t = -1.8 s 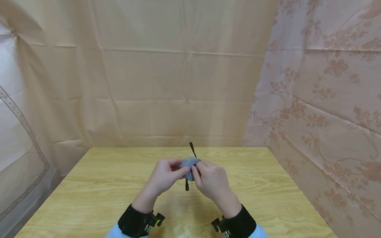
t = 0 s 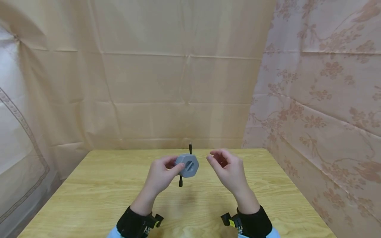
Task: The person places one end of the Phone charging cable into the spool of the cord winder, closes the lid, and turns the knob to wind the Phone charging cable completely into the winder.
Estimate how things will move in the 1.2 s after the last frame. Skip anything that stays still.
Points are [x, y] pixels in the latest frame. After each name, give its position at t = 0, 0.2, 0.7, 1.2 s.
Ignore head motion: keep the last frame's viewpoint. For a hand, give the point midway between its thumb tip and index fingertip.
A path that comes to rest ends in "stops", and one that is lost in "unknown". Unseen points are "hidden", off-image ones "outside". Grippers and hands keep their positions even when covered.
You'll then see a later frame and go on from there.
gray hexagonal cord winder: [188, 165] [189, 169] [189, 175] [190, 174]
black phone charging cable: [181, 181] [181, 185] [180, 191] [183, 189]
left hand: [184, 162] [185, 165] [187, 170] [187, 169]
right hand: [209, 157] [204, 162] [191, 177] [192, 175]

